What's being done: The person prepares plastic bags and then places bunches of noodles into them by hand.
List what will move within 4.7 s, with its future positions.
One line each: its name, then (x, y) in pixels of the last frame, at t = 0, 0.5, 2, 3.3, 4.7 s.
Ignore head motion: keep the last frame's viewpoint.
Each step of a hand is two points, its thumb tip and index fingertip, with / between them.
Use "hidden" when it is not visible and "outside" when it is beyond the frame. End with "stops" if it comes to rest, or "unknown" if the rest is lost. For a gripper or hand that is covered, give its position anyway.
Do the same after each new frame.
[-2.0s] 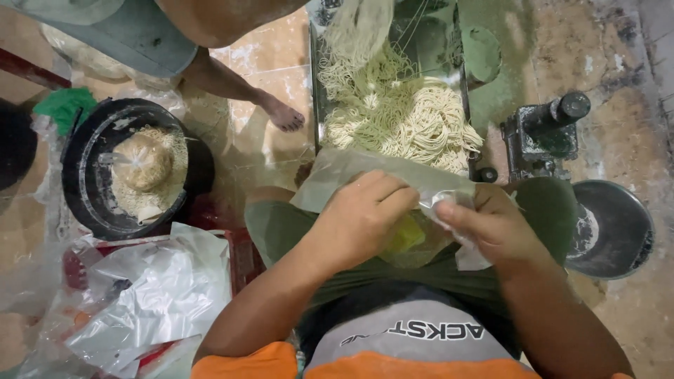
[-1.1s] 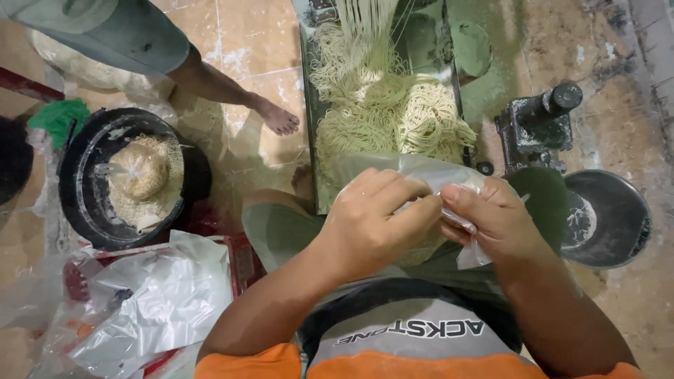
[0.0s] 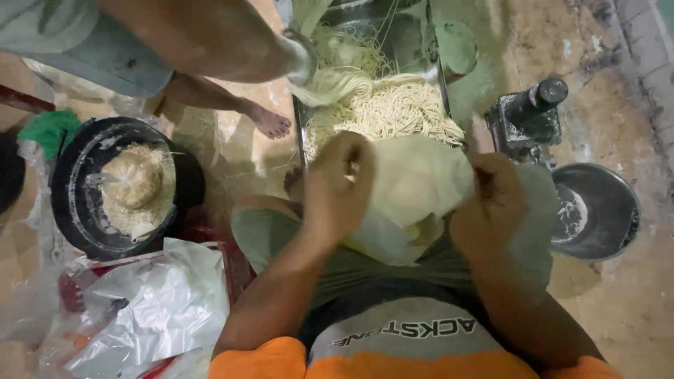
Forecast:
translucent plastic carrier bag: (411, 189) (388, 212) (371, 176) (374, 212) (388, 194)
left hand: (380, 166)/(385, 159) (357, 148)/(378, 149) (307, 211)/(293, 115) (440, 226)/(443, 218) (361, 137)/(323, 132)
right hand: (452, 178)/(465, 170) (407, 223)/(411, 212) (425, 193)/(423, 170) (454, 209)/(440, 159) (386, 112)/(419, 92)

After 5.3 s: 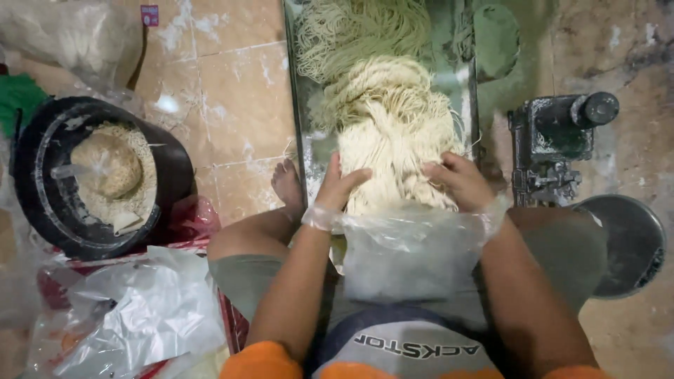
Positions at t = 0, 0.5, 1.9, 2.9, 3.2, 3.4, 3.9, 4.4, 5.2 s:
translucent plastic carrier bag: (405, 251) (401, 254) (396, 246) (384, 234) (388, 246) (386, 235) (387, 228) (378, 232) (367, 223)
bunch of pale raw noodles: (395, 153) (395, 160) (393, 177) (390, 167) (366, 182) (369, 192) (382, 177) (354, 187) (411, 209)
left hand: (365, 168)/(335, 151) (363, 163)/(351, 143) (377, 169)/(349, 143) (392, 160)/(386, 167) (360, 164)/(375, 172) (356, 191)/(349, 180) (367, 235)/(368, 194) (285, 153)/(316, 150) (373, 243)/(361, 243)
right hand: (429, 162)/(440, 156) (421, 148)/(409, 152) (425, 167)/(431, 157) (389, 172)/(403, 137) (395, 233)/(390, 197) (418, 185)/(422, 164) (379, 174)/(407, 154) (411, 226)/(400, 196) (492, 134)/(433, 120)

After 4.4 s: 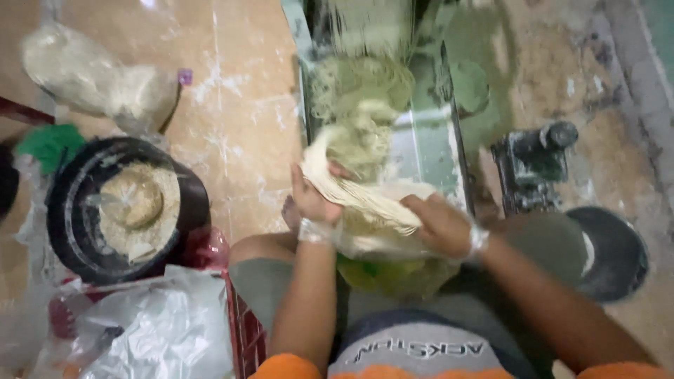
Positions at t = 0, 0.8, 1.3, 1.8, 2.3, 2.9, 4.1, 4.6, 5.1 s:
translucent plastic carrier bag: (384, 234) (376, 219) (397, 244) (364, 220) (391, 243) (383, 233) (376, 215) (395, 242) (375, 222)
bunch of pale raw noodles: (363, 195) (412, 203) (361, 179) (412, 187) (373, 182) (404, 160) (427, 203) (358, 178) (420, 179)
left hand: (307, 166)/(332, 164) (381, 238)/(371, 240) (335, 174)/(368, 166) (426, 232)/(422, 240) (360, 177)/(381, 178) (419, 198)/(417, 207) (405, 251)/(405, 235) (320, 160)/(355, 160) (424, 227)/(426, 228)
right hand: (413, 230)/(402, 204) (469, 138)/(424, 133) (383, 227)/(378, 208) (432, 160)/(386, 165) (355, 214)/(354, 199) (429, 171)/(409, 190) (475, 134)/(426, 130) (374, 217)/(384, 218) (453, 135)/(396, 140)

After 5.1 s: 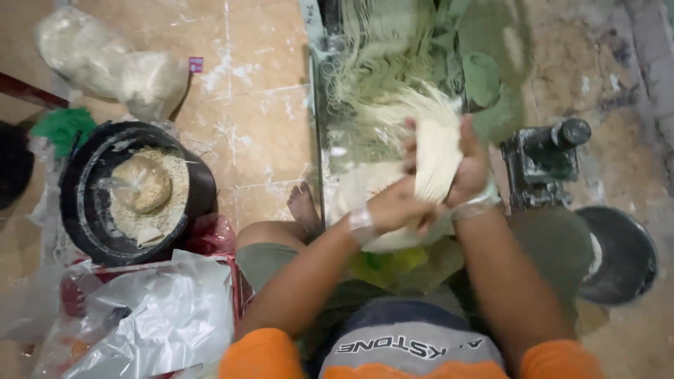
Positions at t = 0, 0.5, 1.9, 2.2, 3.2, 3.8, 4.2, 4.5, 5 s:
translucent plastic carrier bag: (384, 205) (391, 228) (402, 212) (402, 207) (405, 190) (394, 179) (400, 183) (401, 187) (399, 195)
bunch of pale raw noodles: (432, 163) (389, 146) (392, 159) (403, 177) (393, 169) (396, 163) (402, 167) (402, 174) (401, 180)
left hand: (434, 212)/(435, 213) (376, 149)/(403, 146) (367, 83)/(399, 78) (374, 82)/(377, 90) (382, 142)/(382, 159) (367, 169)/(380, 163) (312, 205)/(339, 193) (318, 235)/(331, 204) (295, 63)/(311, 35)
right hand: (469, 119)/(409, 123) (379, 170)/(380, 176) (384, 184)/(393, 194) (443, 191)/(447, 170) (431, 175)/(420, 156) (423, 150)/(413, 138) (510, 214)/(495, 219) (484, 189)/(469, 196) (438, 162)/(432, 151)

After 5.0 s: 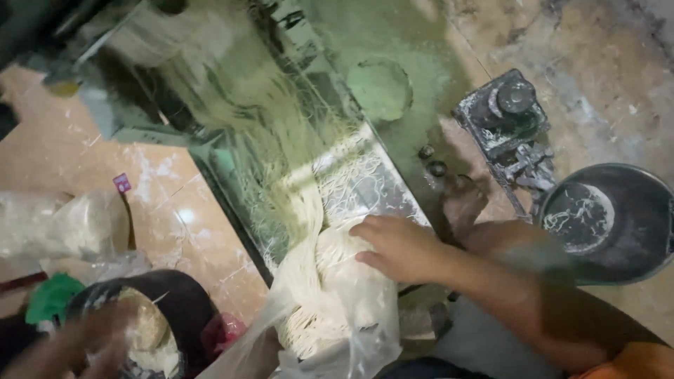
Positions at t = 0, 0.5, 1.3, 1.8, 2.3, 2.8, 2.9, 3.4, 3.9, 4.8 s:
translucent plastic carrier bag: (337, 305) (368, 215) (361, 275) (336, 312) (324, 311) (343, 330) (333, 316) (340, 303) (351, 297) (350, 293)
bunch of pale raw noodles: (332, 286) (366, 212) (353, 271) (328, 300) (319, 297) (338, 324) (323, 301) (321, 286) (332, 280) (328, 281)
left hand: (93, 344)/(102, 282) (391, 90)/(388, 81) (226, 110)/(226, 113) (267, 354)/(256, 298) (224, 353)/(238, 339) outside/(272, 283) (230, 341)/(215, 276) (343, 266)/(310, 236) (316, 253)/(285, 229) (225, 285)/(234, 269)
right hand: (357, 256)/(350, 235) (375, 248)/(370, 246) (369, 223)/(364, 198) (373, 333)/(361, 279) (381, 334)/(367, 293) (402, 303)/(405, 299) (414, 315)/(405, 308) outside/(288, 363) (307, 254)/(302, 253) (388, 279)/(353, 275)

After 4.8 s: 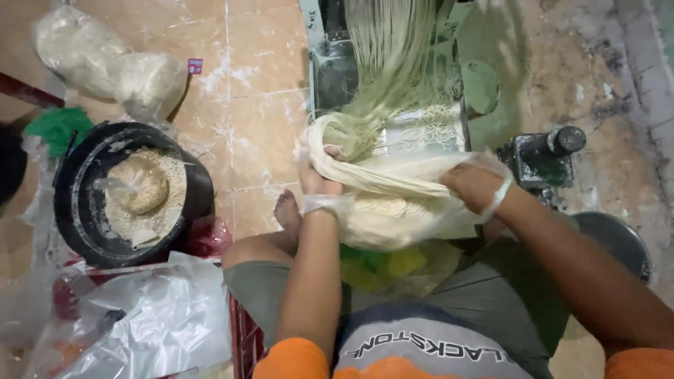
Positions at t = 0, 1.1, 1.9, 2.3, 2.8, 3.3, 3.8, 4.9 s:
translucent plastic carrier bag: (398, 208) (399, 220) (396, 204) (401, 208) (401, 206) (393, 211) (395, 213) (375, 199)
bunch of pale raw noodles: (384, 192) (386, 165) (393, 184) (390, 188) (401, 188) (392, 194) (393, 193) (369, 180)
left hand: (307, 146)/(322, 138) (355, 89)/(378, 87) (371, 172)/(361, 163) (363, 176)/(355, 180) (379, 121)/(355, 110) (386, 131)/(360, 95) (393, 143)/(380, 141) (387, 212)/(399, 188)
right hand: (454, 193)/(427, 179) (383, 186)/(387, 175) (404, 183)/(393, 167) (427, 182)/(421, 166) (440, 104)/(465, 98) (398, 124)/(417, 108) (393, 140)/(400, 138) (367, 153)/(400, 139)

